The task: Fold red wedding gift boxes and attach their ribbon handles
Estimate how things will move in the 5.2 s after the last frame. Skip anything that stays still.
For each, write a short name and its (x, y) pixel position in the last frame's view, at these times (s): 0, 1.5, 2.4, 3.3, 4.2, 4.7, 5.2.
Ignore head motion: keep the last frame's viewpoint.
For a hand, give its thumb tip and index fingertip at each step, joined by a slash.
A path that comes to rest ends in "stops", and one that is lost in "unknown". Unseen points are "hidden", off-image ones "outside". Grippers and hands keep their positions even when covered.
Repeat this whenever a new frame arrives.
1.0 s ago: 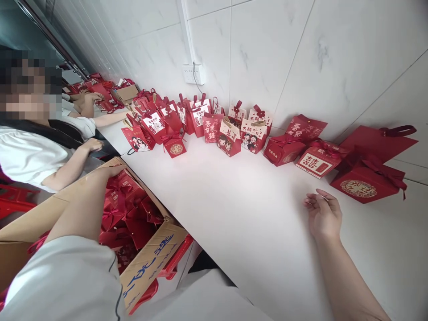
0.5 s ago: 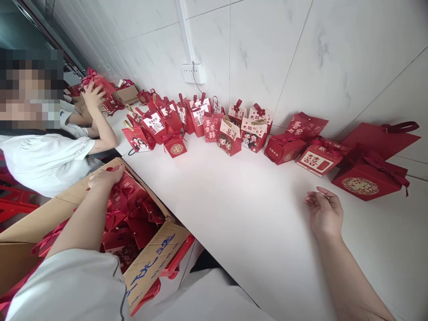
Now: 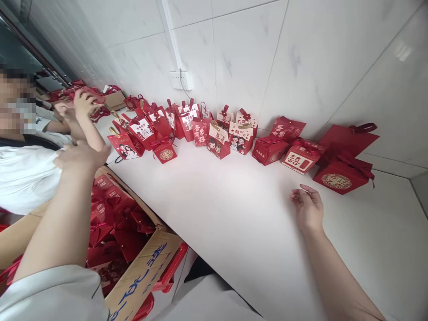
red and cream gift box with cartoon couple and gold handle: (219, 141) (260, 176) (270, 188) (273, 174) (273, 171) (272, 169) (270, 167)
left hand: (119, 143)/(82, 142) (254, 177)/(255, 168) (271, 189)/(270, 183) (264, 168)/(269, 172) (262, 170)/(264, 174) (259, 167)/(263, 171) (258, 168)/(263, 167)
right hand: (301, 191)/(303, 187) (278, 191)/(284, 174) (274, 188)/(284, 168) (292, 180)/(286, 185) (289, 180)/(282, 178) (288, 182)/(281, 179) (289, 181)/(282, 173)

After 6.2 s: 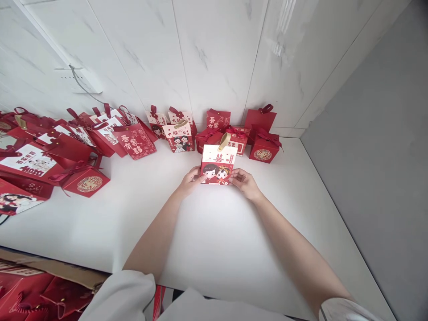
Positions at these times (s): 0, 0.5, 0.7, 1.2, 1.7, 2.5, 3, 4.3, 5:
red and cream gift box with cartoon couple and gold handle: (218, 165) (211, 157) (219, 164) (217, 162) (199, 154) (201, 163) (214, 172) (219, 167) (222, 170)
left hand: (206, 176)/(209, 169) (198, 167)/(207, 165) (207, 172)/(211, 171) (219, 185)/(204, 160) (184, 165)/(211, 164) (191, 166)/(210, 162) (203, 171)/(223, 175) (209, 173)/(221, 172) (210, 174)/(215, 169)
right hand: (229, 179)/(230, 174) (235, 173)/(228, 168) (232, 175)/(225, 171) (232, 175)/(229, 165) (237, 170)/(237, 168) (232, 173)/(234, 165) (221, 185)/(226, 166) (230, 184)/(235, 162) (237, 170)/(229, 166)

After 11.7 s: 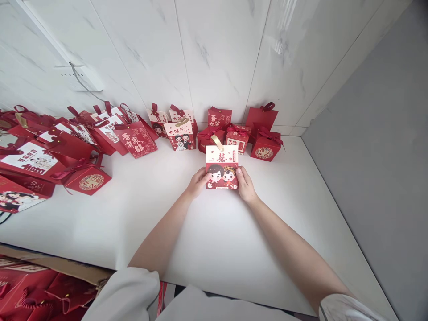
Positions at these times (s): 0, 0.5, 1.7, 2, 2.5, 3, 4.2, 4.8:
red and cream gift box with cartoon couple and gold handle: (222, 168) (219, 170) (223, 191) (223, 191) (232, 190) (234, 177) (222, 183) (232, 180)
left hand: (211, 173)/(216, 168) (213, 175)/(204, 161) (224, 181)/(222, 181) (220, 180)/(223, 179) (228, 197)/(222, 163) (224, 181)/(219, 173) unknown
right hand: (238, 169)/(234, 174) (233, 175)/(229, 171) (229, 177)/(229, 178) (230, 176)/(228, 178) (254, 166)/(247, 164) (242, 171)/(238, 170) (232, 172)/(224, 175) (238, 169)/(234, 167)

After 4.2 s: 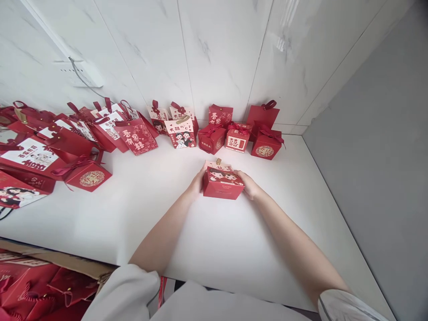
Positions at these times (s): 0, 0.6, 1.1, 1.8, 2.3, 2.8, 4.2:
red and cream gift box with cartoon couple and gold handle: (223, 181) (232, 178) (223, 172) (228, 186) (193, 204) (203, 208) hidden
right hand: (232, 170)/(224, 173) (239, 167)/(235, 165) (241, 163)/(231, 160) (240, 171)/(231, 167) (206, 208)/(201, 192) (208, 215)/(205, 197) (216, 212)/(214, 205)

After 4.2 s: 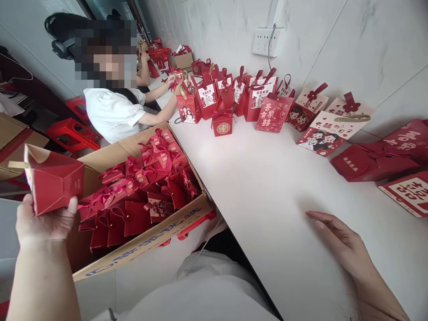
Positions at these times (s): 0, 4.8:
red and cream gift box with cartoon couple and gold handle: (53, 179) (123, 170)
left hand: (50, 187)/(65, 176) (97, 169)/(90, 162)

